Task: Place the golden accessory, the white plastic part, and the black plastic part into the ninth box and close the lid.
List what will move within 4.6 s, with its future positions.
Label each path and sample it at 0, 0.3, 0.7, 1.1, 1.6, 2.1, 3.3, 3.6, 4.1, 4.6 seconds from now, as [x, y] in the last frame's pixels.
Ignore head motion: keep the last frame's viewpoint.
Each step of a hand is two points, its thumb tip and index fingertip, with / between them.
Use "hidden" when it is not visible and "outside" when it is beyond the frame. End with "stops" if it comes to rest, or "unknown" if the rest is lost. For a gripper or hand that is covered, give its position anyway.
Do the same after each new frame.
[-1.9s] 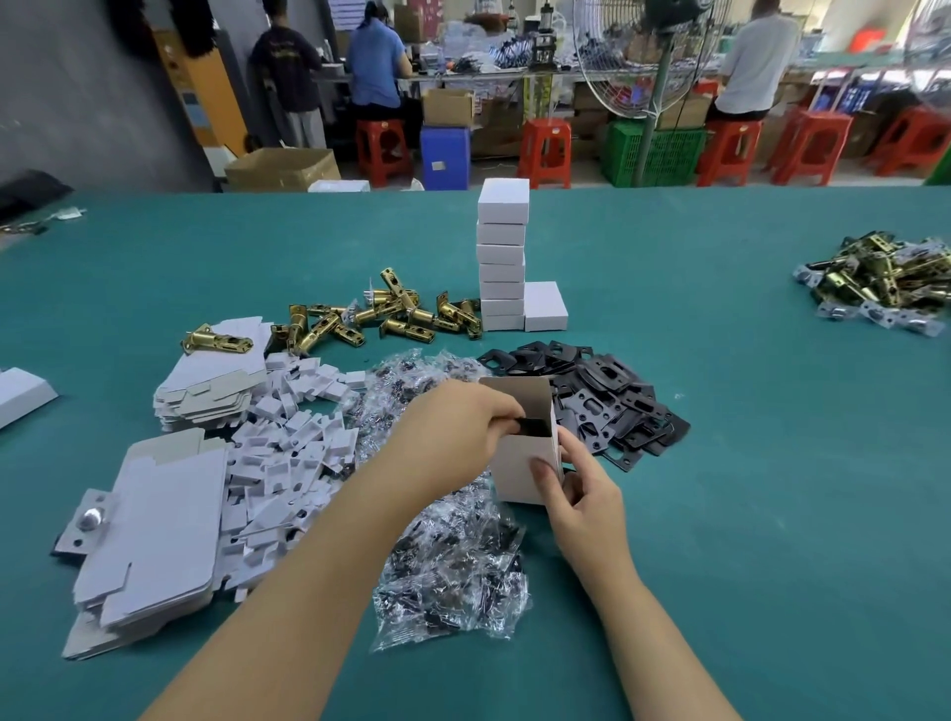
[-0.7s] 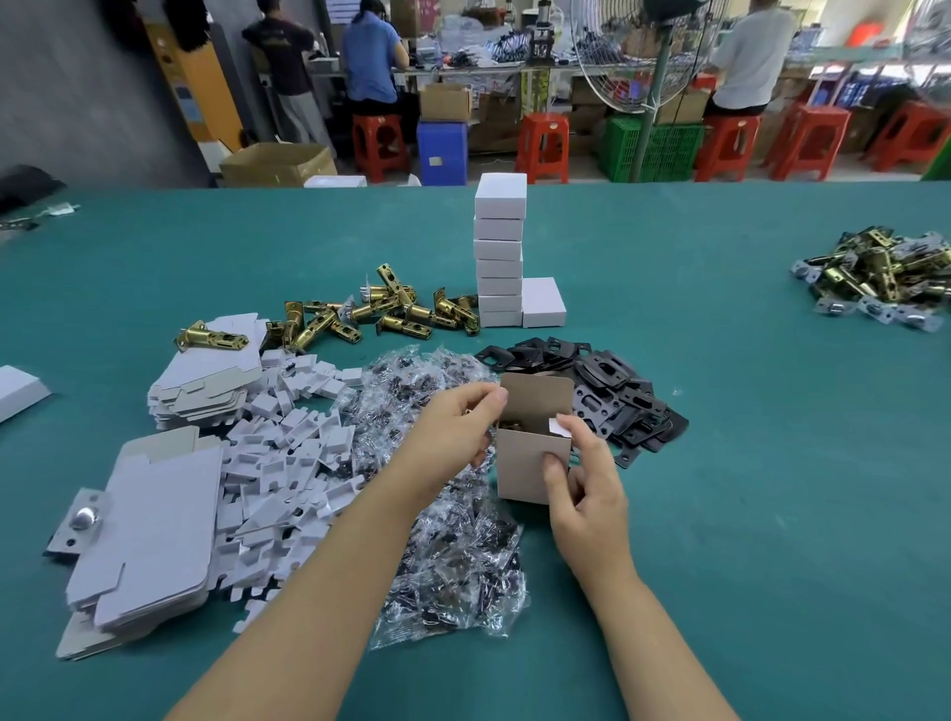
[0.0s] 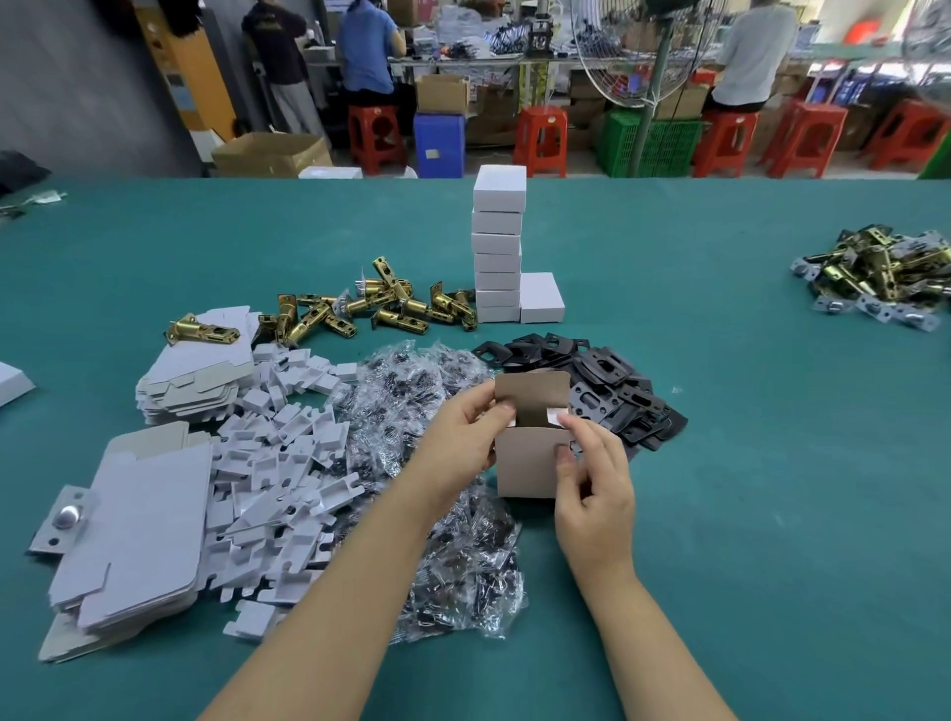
left hand: [511, 399]/[536, 386] [515, 396]/[531, 382] [535, 420]/[532, 407] [543, 424]/[543, 392] [533, 410]/[546, 395] [535, 406]/[548, 392] [416, 409]/[401, 391] [387, 404]/[374, 380] [376, 417]/[381, 407] [388, 384]/[387, 388]
right hand: [563, 450]/[557, 417] [561, 446]/[562, 409] [559, 447]/[572, 416] [556, 426]/[556, 386] [575, 414]/[561, 402] [580, 412]/[564, 407] [560, 435]/[575, 390] stops

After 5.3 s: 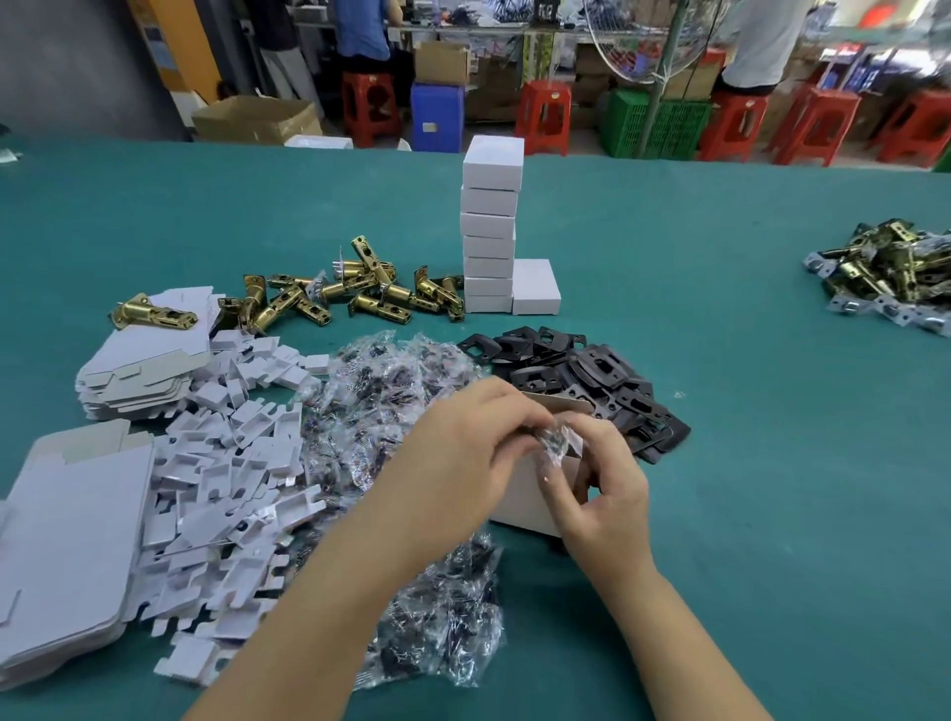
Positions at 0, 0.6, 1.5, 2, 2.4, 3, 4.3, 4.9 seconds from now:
small white cardboard box: [532, 479] [546, 484] [535, 464] [536, 466] [538, 468] [540, 474] [542, 474] [541, 459]
left hand: [526, 436]/[548, 420] [558, 400]/[542, 402] [516, 437]/[505, 442] [505, 418]/[518, 376] [510, 425]/[547, 404] [533, 444]/[539, 405] [533, 448]/[548, 409] [524, 458]/[527, 427]
right hand: [547, 453]/[553, 418] [536, 454]/[571, 413] [541, 446]/[555, 432] [549, 448]/[549, 426] [551, 447]/[565, 419] [573, 457]/[552, 409] [579, 434]/[563, 420] [612, 424]/[591, 405]

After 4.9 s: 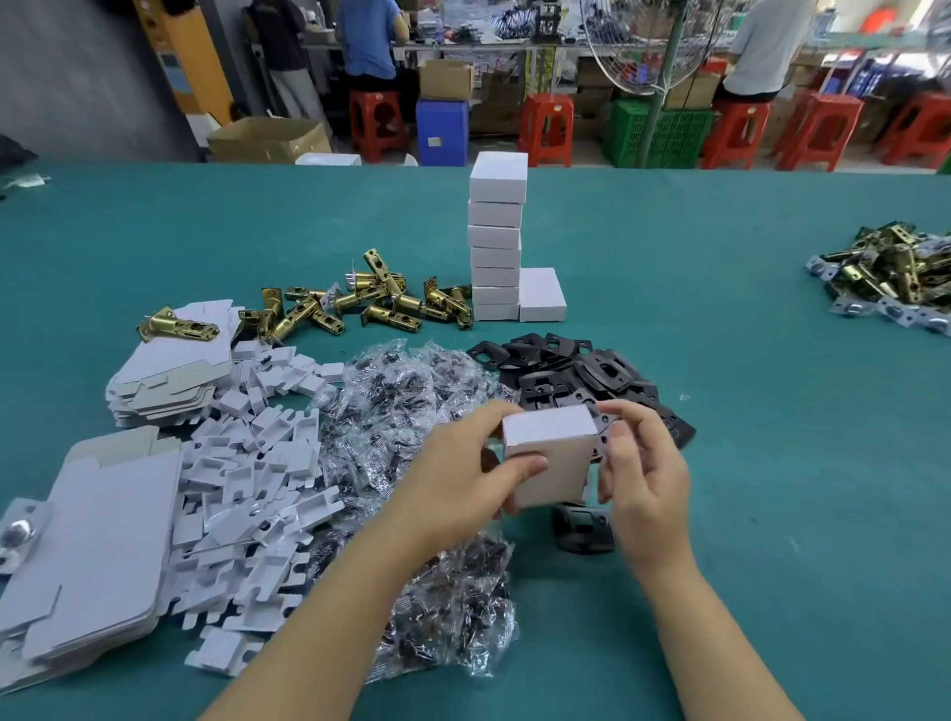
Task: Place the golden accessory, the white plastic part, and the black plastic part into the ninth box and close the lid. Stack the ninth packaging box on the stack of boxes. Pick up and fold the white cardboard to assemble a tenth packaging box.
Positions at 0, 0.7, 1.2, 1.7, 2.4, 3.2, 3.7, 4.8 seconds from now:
small white cardboard box: [548, 455] [560, 313] [543, 280] stops
white folding cardboard box: [107, 538] [107, 538] [107, 538] [107, 538] [107, 538] [107, 538] [114, 539] [361, 422]
left hand: [532, 457]/[535, 427] [453, 376]/[455, 353] [453, 375]/[459, 369] [454, 373]/[462, 368] [439, 336]/[449, 333] [184, 479]/[148, 453] [169, 479]/[156, 474] [326, 397]/[331, 355]
right hand: [616, 423]/[596, 405] [581, 322]/[586, 306] [566, 281]/[563, 276] [576, 273]/[581, 267] [446, 513]/[468, 473] [474, 507]/[478, 475] [481, 506]/[483, 470] [496, 455]/[491, 438]

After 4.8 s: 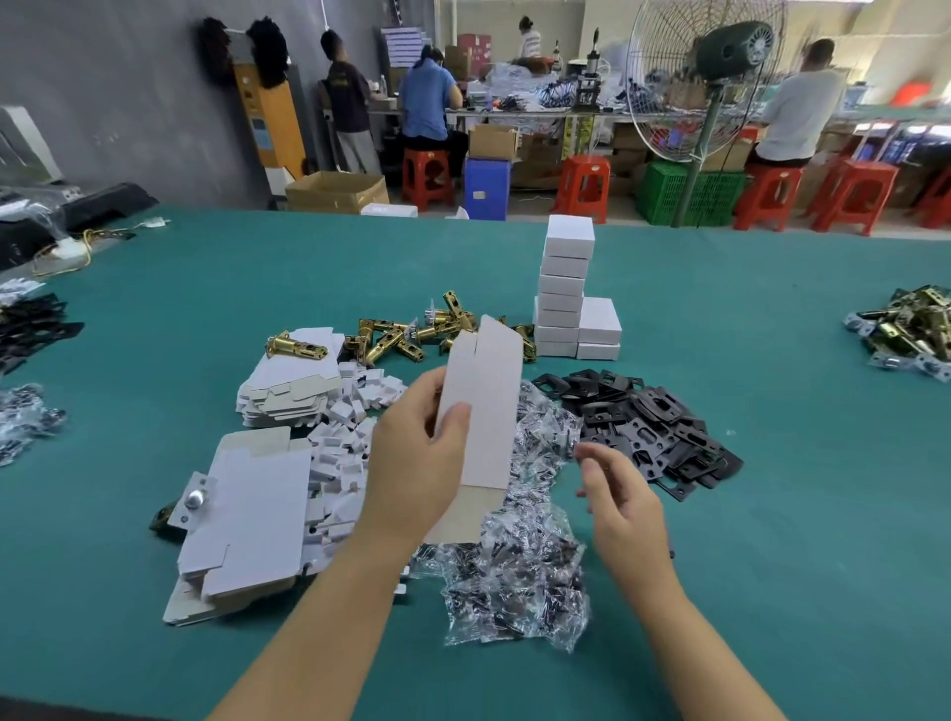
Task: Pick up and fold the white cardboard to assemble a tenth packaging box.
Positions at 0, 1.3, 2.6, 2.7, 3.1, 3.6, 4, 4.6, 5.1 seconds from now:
white folding cardboard box: [478, 424] [552, 460] [557, 458] [555, 463] [543, 487] [548, 516] [546, 528] [556, 534] [563, 540]
left hand: [460, 400]/[474, 367] [598, 475]/[546, 454] [550, 449]/[544, 442] [546, 452]/[541, 440] [530, 433]/[522, 388] [522, 438]/[530, 439] [520, 448]/[523, 414] [520, 430]/[515, 461] [532, 451]/[548, 457]
right hand: [580, 460]/[575, 446] [591, 445]/[564, 415] [592, 427]/[616, 369] [591, 433]/[606, 376] [572, 456]/[571, 416] [573, 452]/[560, 429] [570, 461]/[574, 425] [572, 503]/[557, 471] [575, 509]/[557, 479]

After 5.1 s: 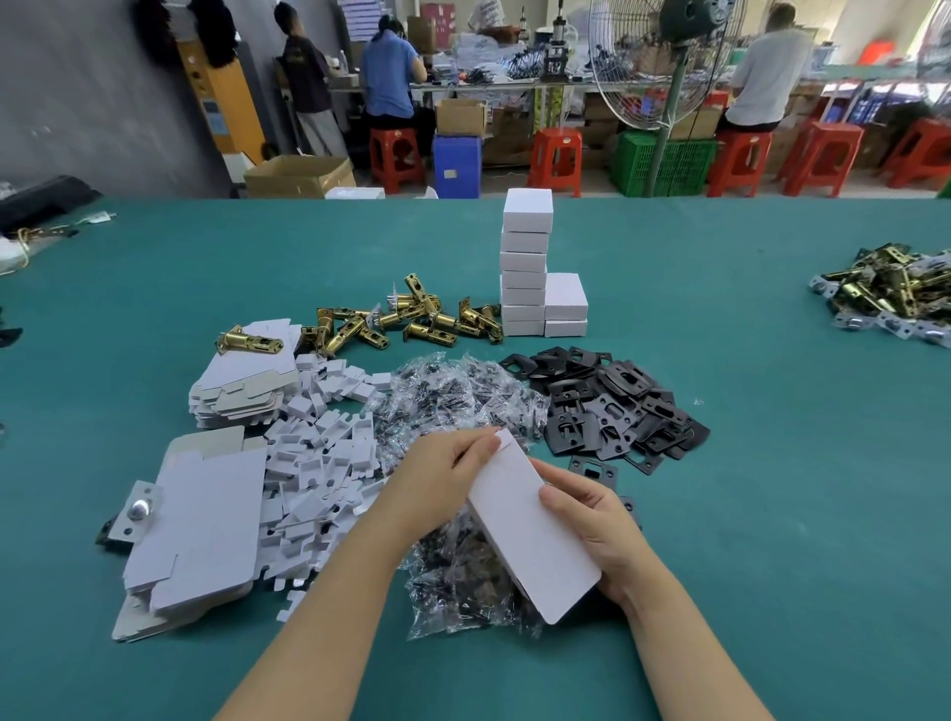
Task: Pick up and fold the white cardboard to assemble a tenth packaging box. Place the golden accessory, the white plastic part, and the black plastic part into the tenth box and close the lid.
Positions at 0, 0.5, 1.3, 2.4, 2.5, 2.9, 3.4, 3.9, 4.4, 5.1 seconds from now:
white folding cardboard box: [530, 522] [525, 523] [525, 525] [528, 528] [528, 527] [535, 527] [537, 518] [533, 451] [532, 406] [528, 402]
left hand: [492, 435]/[509, 440] [480, 430]/[502, 447] [483, 428]/[511, 422] [468, 456]/[512, 426] [470, 450]/[511, 424] [518, 454]/[526, 411] [508, 442]/[519, 398] [503, 476]/[499, 432] [445, 387]/[452, 401] [312, 338]/[314, 340]
right hand: [536, 491]/[519, 462] [534, 493]/[515, 465] [534, 493]/[515, 467] [539, 494]/[520, 469] [540, 493]/[520, 468] [539, 489]/[520, 466] [538, 484]/[529, 459] [570, 474]/[549, 451] [529, 435]/[534, 414] [530, 436]/[536, 406]

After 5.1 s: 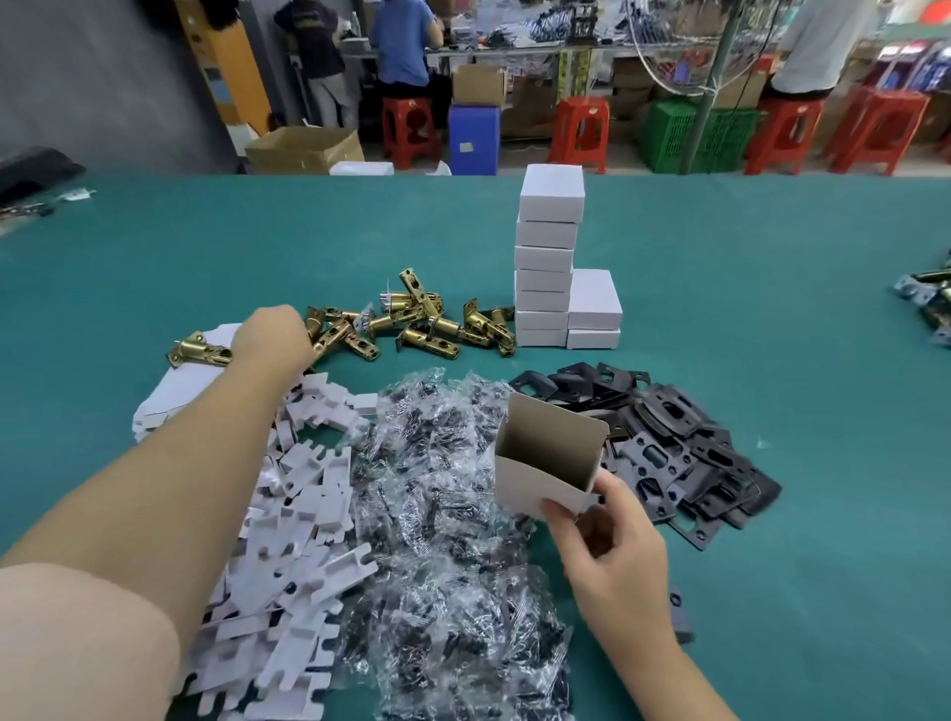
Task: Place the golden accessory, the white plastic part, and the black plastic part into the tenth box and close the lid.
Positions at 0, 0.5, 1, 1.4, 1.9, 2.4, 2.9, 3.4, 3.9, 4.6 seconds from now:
white folding cardboard box: [547, 461] [552, 458] [545, 454] [537, 467] [538, 477] [537, 465] [539, 466] [530, 469] [539, 465] [546, 473]
golden door latch: hidden [376, 345] [387, 300] [532, 381] [531, 424] hidden hidden hidden hidden hidden
golden door latch: hidden [385, 381] [350, 406] stops
white plastic part: hidden hidden hidden hidden hidden hidden hidden [354, 440] [509, 417] [555, 431]
left hand: [284, 350]/[285, 353] [355, 329]/[364, 333] [389, 290]/[378, 267] [526, 336]/[500, 334] [570, 428]/[531, 423] [454, 371]/[467, 380] [360, 490]/[336, 464] [373, 451]/[381, 435] [490, 419]/[502, 421] [556, 408]/[565, 404]
right hand: [548, 509]/[558, 467] [547, 507]/[563, 469] [559, 499]/[574, 443] [549, 508]/[558, 454] [547, 504]/[552, 458] [553, 500]/[571, 455] [560, 505]/[578, 447] [555, 502]/[572, 448] [560, 496]/[576, 446] [565, 495]/[574, 444]

